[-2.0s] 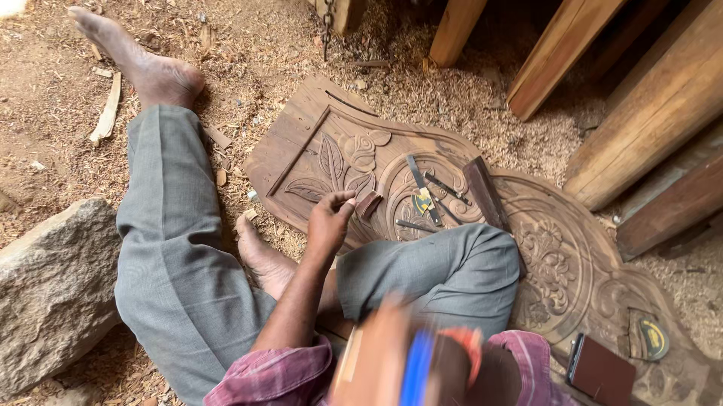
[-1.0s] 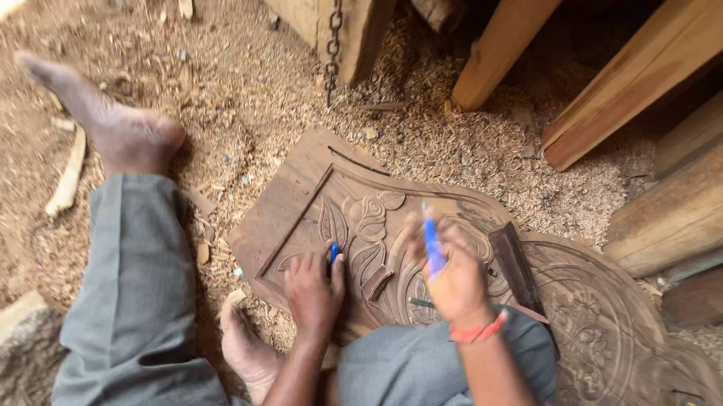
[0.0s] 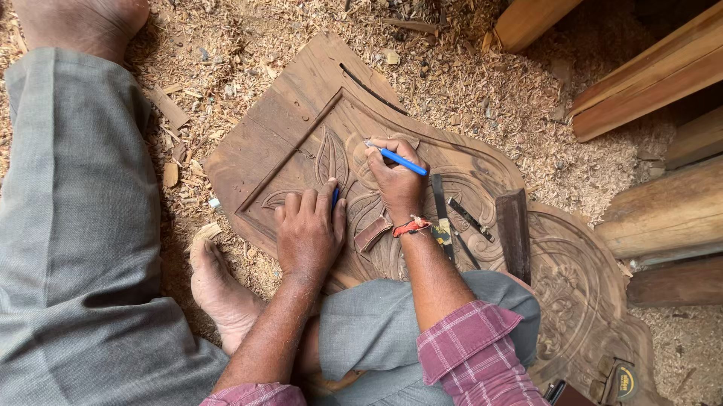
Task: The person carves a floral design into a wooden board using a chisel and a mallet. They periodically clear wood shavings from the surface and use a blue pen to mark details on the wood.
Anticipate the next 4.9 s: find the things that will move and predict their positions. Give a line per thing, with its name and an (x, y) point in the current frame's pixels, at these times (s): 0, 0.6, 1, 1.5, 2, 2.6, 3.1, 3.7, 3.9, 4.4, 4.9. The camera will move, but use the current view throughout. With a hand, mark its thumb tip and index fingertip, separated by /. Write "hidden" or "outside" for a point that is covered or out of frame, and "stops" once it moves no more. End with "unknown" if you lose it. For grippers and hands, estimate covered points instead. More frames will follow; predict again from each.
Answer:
blue pen: (399, 160) (399, 160) (398, 160) (396, 160) (393, 161) (392, 164) (392, 165) (391, 163) (391, 162) (391, 155) (422, 149)
right hand: (371, 150)/(374, 145) (370, 151)/(373, 145) (369, 152)/(371, 146) (367, 155)/(368, 149) (364, 159)/(365, 155) (362, 165)/(364, 162) (366, 173)/(365, 168) (364, 167)/(363, 162) (361, 164)/(362, 160) (362, 154)/(364, 148) (392, 140)/(392, 135)

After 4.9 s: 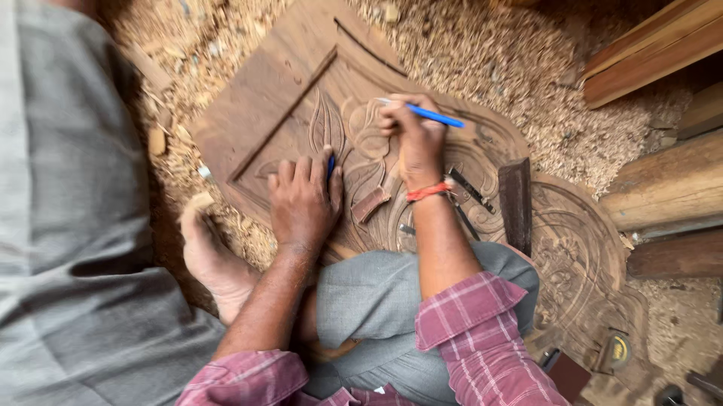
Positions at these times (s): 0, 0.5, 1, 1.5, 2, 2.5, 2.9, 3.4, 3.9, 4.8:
blue pen: (427, 114) (449, 206) (470, 311) (428, 270) (407, 199) (391, 185) (384, 188) (394, 188) stops
blue pen cap: (331, 166) (318, 189) (319, 183) stops
left hand: (337, 171)/(325, 149) (332, 201)/(308, 172) (324, 247)/(310, 209) (260, 151)/(235, 132) (291, 155)/(264, 118) (298, 146)/(271, 106) (295, 153)/(269, 115) (293, 151)/(265, 114) unknown
right hand: (395, 105)/(396, 99) (427, 188)/(421, 184) (443, 288)/(445, 276) (399, 255)/(400, 245) (379, 178)/(382, 177) (367, 166)/(375, 157) (362, 170)/(369, 162) (369, 168)/(376, 163) (377, 168)/(382, 161) (372, 169)/(377, 164)

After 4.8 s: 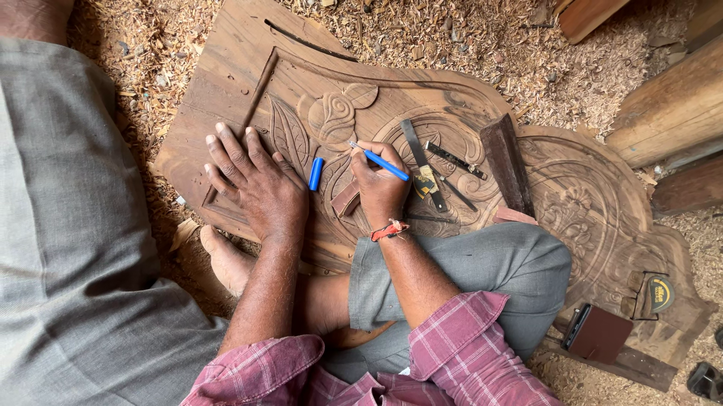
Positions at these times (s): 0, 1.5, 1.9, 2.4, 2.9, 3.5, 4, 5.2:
blue pen: (382, 162) (364, 154) (364, 154) (367, 155) (371, 154) (381, 151) (373, 153) (359, 154)
right hand: (354, 151)/(358, 145) (338, 145)/(343, 136) (338, 145)/(342, 136) (342, 147)/(345, 135) (345, 144)/(349, 134) (357, 140)/(359, 132) (346, 143)/(351, 134) (329, 148)/(333, 137)

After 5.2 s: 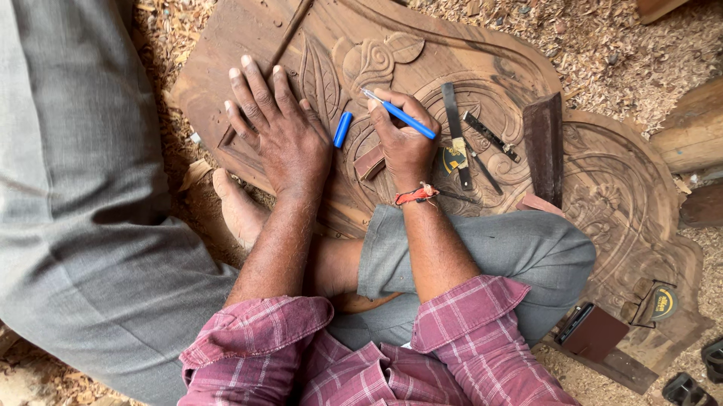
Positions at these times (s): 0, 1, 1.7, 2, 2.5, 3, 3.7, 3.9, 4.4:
blue pen: (403, 116) (394, 115) (395, 115) (396, 115) (410, 113) (420, 109) (411, 109) (404, 111) (395, 114)
right hand: (372, 103)/(379, 91) (368, 101)/(374, 91) (369, 100)/(375, 90) (370, 99)/(377, 88) (386, 94)/(391, 83) (394, 92)/(399, 81) (384, 94)/(390, 83) (377, 96)/(384, 84) (367, 102)/(372, 90)

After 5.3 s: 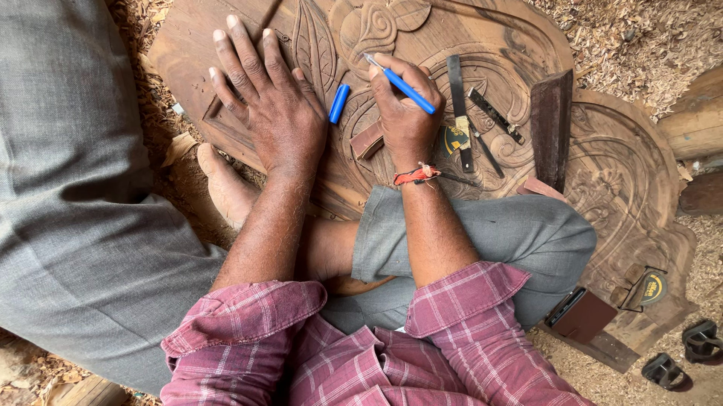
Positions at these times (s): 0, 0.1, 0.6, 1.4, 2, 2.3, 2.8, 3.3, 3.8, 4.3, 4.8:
blue pen: (404, 87) (408, 86) (420, 81) (395, 73) stops
right hand: (374, 70)/(382, 58) (377, 67)/(385, 55) (394, 63)/(401, 50) (363, 63)/(367, 50) (359, 62)/(363, 52) (359, 63)/(363, 53) (363, 62)/(366, 52) (363, 58)/(367, 47) (368, 52)/(374, 42) (367, 54)/(372, 44) (364, 55)/(371, 47)

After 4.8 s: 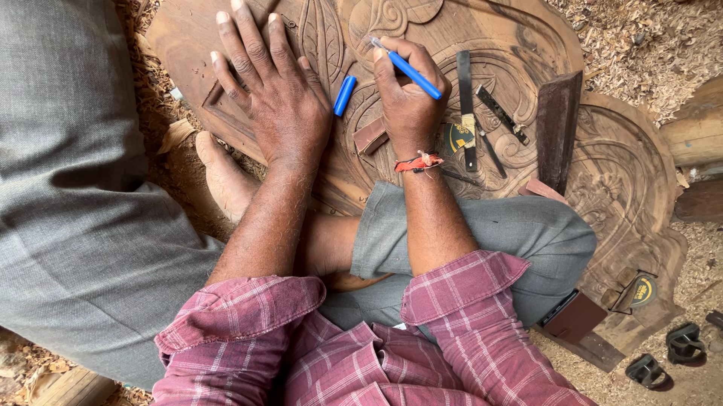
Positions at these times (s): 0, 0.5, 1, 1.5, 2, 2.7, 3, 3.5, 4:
blue pen: (410, 71) (423, 71) (434, 71) (437, 72) (454, 64) (443, 33) (449, 39) (449, 53) (447, 36)
right hand: (378, 52)/(386, 44) (389, 51)/(396, 41) (403, 50)/(410, 42) (407, 51)/(413, 41) (425, 41)/(428, 32) (407, 18)/(413, 11) (413, 23)/(419, 16) (416, 33)/(419, 31) (413, 20)/(418, 13)

